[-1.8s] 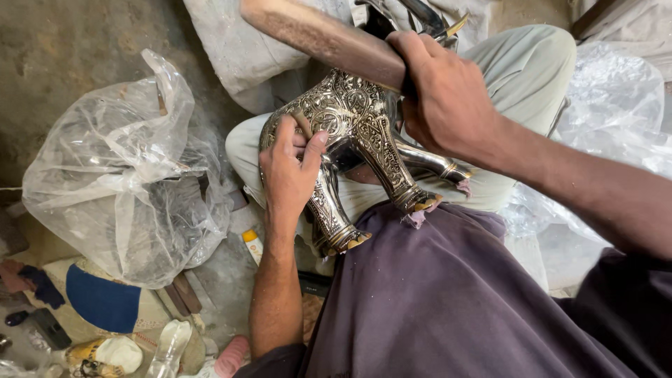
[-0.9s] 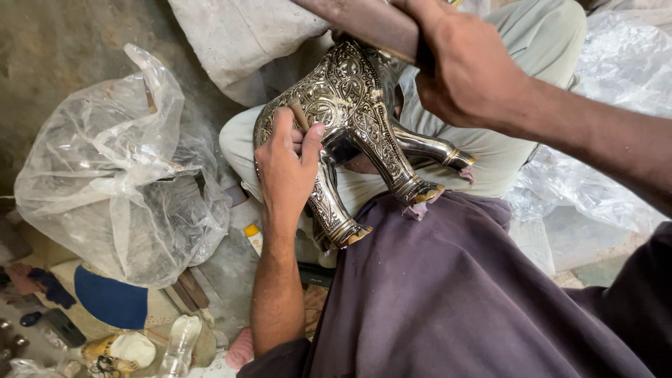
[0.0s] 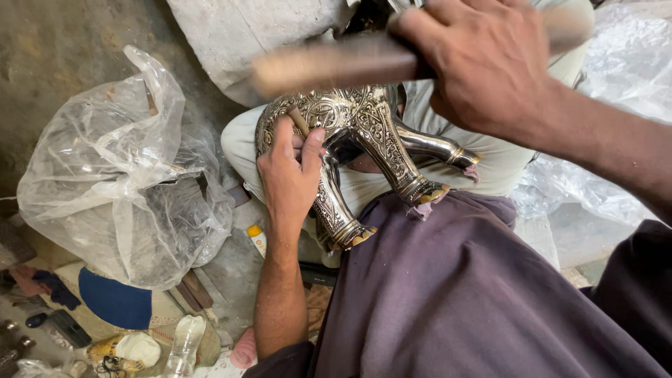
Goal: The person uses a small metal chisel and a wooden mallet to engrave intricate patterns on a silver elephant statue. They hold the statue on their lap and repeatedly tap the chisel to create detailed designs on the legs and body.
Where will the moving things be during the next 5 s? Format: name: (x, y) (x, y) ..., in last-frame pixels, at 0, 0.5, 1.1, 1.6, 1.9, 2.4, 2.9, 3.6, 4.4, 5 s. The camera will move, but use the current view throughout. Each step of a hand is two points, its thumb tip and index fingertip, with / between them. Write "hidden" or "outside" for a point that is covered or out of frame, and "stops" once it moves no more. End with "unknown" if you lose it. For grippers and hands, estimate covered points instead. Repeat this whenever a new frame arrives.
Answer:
wooden mallet stick: (410, 57) (423, 73) (402, 65) (413, 74) (418, 48) (414, 85) (427, 74) (555, 46) (473, 72) (448, 64)
small metal chisel: (301, 124) (311, 132) (308, 129) (304, 135) (309, 134) (312, 145) (307, 147) (253, 214) (324, 146) (324, 145)
left hand: (322, 129)/(305, 130) (324, 132)/(310, 130) (324, 134)/(306, 125) (324, 137)/(308, 139) (327, 142)/(311, 143) (328, 144)/(313, 146) (318, 150)/(305, 155) (268, 207)/(245, 200) (340, 151)/(324, 134) (340, 151)/(325, 140)
right hand: (424, 52)/(412, 36) (440, 64)/(417, 42) (440, 72)/(413, 45) (444, 72)/(410, 43) (441, 78)/(410, 41) (437, 81)/(410, 57) (452, 67)/(436, 51) (520, 87)/(530, 77) (468, 106)/(478, 57) (461, 90)/(443, 56)

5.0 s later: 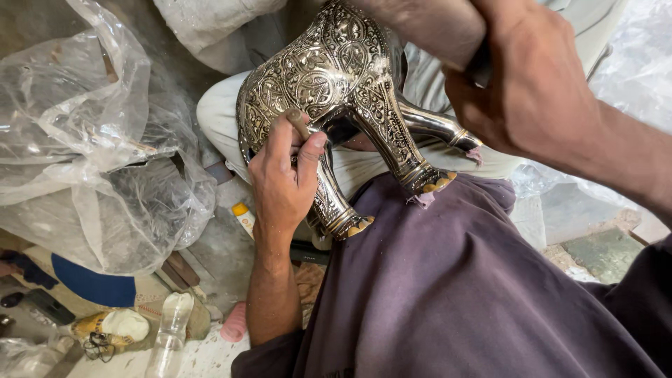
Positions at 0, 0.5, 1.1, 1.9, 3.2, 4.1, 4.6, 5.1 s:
wooden mallet stick: (454, 31) (463, 29) (440, 74) (440, 81) (431, 84) (436, 33) (410, 47) (414, 68)
small metal chisel: (302, 128) (307, 137) (310, 138) (313, 145) (311, 150) (311, 140) (310, 142) (312, 147)
left hand: (321, 136)/(304, 121) (325, 140)/(305, 127) (326, 140)/(306, 123) (326, 142)/(310, 137) (326, 146)/(309, 148) (327, 151)/(309, 142) (327, 150)/(311, 151) (328, 152)/(311, 153)
right hand: (466, 65)/(449, 20) (470, 57)/(439, 21) (461, 71)/(433, 27) (452, 73)/(422, 39) (450, 72)/(417, 39) (447, 65)/(411, 46) (453, 61)/(420, 39) (440, 67)/(408, 38)

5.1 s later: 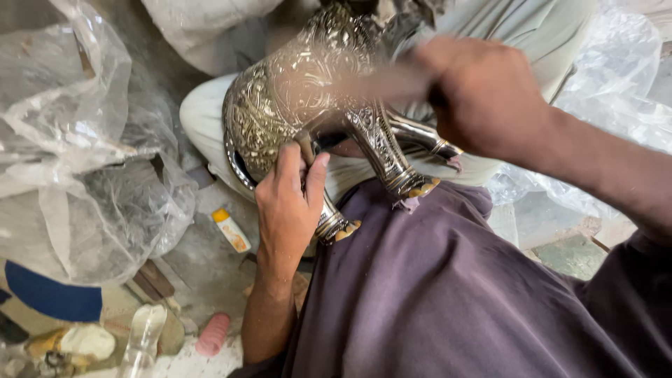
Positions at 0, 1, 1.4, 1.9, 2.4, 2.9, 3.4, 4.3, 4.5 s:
wooden mallet stick: (415, 78) (416, 58) (431, 51) (427, 45) (426, 41) (427, 51) (426, 64) (428, 90) (433, 89)
small metal chisel: (308, 150) (313, 153) (312, 150) (311, 149) (309, 151) (308, 156) (309, 161) (318, 171) (319, 169)
left hand: (325, 155)/(307, 156) (329, 160)/(311, 150) (329, 160)/(312, 157) (328, 160)/(310, 162) (328, 162)/(309, 166) (327, 164)/(308, 168) (328, 168)/(310, 172) (335, 172)/(317, 172) (334, 173)/(318, 171)
right hand: (440, 78)/(411, 48) (447, 78)/(422, 42) (452, 80)/(425, 49) (434, 77)/(412, 46) (434, 80)/(409, 45) (439, 64)/(409, 43) (434, 71)/(412, 46) (436, 78)/(419, 53) (440, 82)/(424, 63)

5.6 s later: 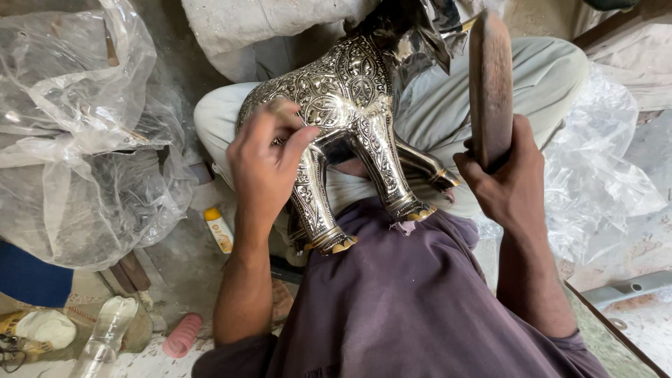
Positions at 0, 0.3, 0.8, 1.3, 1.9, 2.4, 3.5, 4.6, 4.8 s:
wooden mallet stick: (491, 105) (516, 94) (465, 106) (471, 115) (499, 97) (480, 106) (471, 111) (462, 91) (448, 93)
small metal chisel: (287, 116) (354, 101) (359, 111) (364, 113) (357, 107) (353, 114) (349, 116) (333, 116) (330, 114)
left hand: (311, 130)/(293, 105) (361, 121)/(355, 82) (366, 129)/(367, 95) (366, 127)/(370, 94) (361, 127)/(361, 98) (358, 127)/(357, 99) (354, 131)/(348, 108) (339, 129)/(327, 113) (339, 130)/(326, 111)
right hand: (462, 158)/(490, 129) (479, 144)/(512, 96) (488, 120)/(493, 80) (495, 131)/(496, 96) (490, 124)/(500, 90) (487, 127)/(493, 93) (496, 128)/(496, 95) (481, 96)/(464, 72) (479, 96)/(454, 67)

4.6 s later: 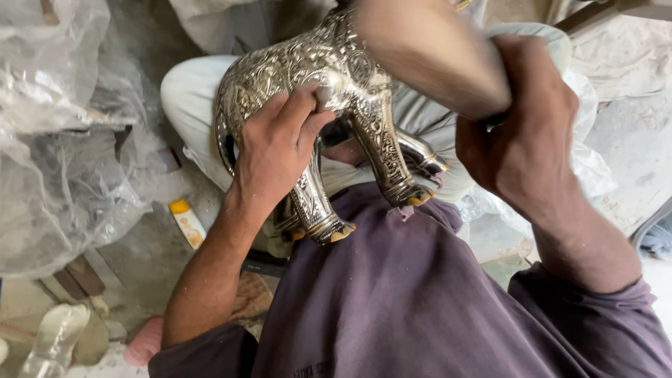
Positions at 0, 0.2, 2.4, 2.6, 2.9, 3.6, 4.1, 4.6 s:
wooden mallet stick: (467, 76) (453, 76) (436, 50) (440, 51) (411, 50) (392, 43) (388, 55) (384, 67)
small metal chisel: (322, 99) (318, 97) (288, 90) (287, 89) (286, 94) (279, 91) (275, 100) (289, 121)
left hand: (328, 115)/(315, 95) (328, 115)/(314, 93) (309, 105)/(287, 96) (306, 104)/(285, 92) (305, 105)/(282, 99) (302, 107)/(280, 104) (299, 111)/(280, 111) (303, 121)/(283, 122)
right hand: (485, 81)/(472, 54) (485, 82)/(466, 45) (453, 62)/(459, 60) (452, 66)/(449, 61) (456, 56)/(458, 58) (451, 53)/(455, 55) (425, 58)/(449, 59) (451, 62)/(441, 52)

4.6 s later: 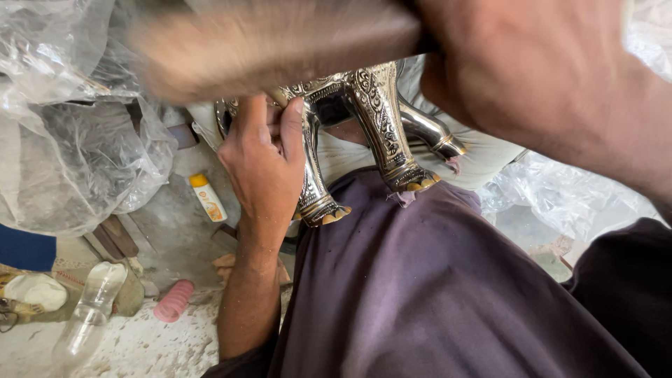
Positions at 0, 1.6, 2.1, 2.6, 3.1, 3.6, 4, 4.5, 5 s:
wooden mallet stick: (378, 34) (357, 65) (353, 62) (364, 73) (379, 63) (367, 68) (374, 71) (376, 69) (382, 73)
small metal chisel: (280, 99) hidden (273, 124) (277, 129) (281, 134) (280, 135) (280, 137) stops
left hand: (296, 99)/(275, 100) (293, 121)/(273, 119) (296, 127)/(274, 122) (294, 129)/(276, 127) (296, 133)/(281, 135) (300, 136)/(286, 142) (300, 133)/(283, 138) (307, 137)/(289, 138) (309, 141)/(293, 146)
right hand: (456, 23)/(443, 11) (442, 62)/(384, 23) (436, 59)/(395, 21) (424, 55)/(380, 13) (440, 81)/(427, 31) (432, 81)/(403, 19) (430, 77)/(414, 36) (431, 91)/(403, 30) (433, 67)/(406, 20)

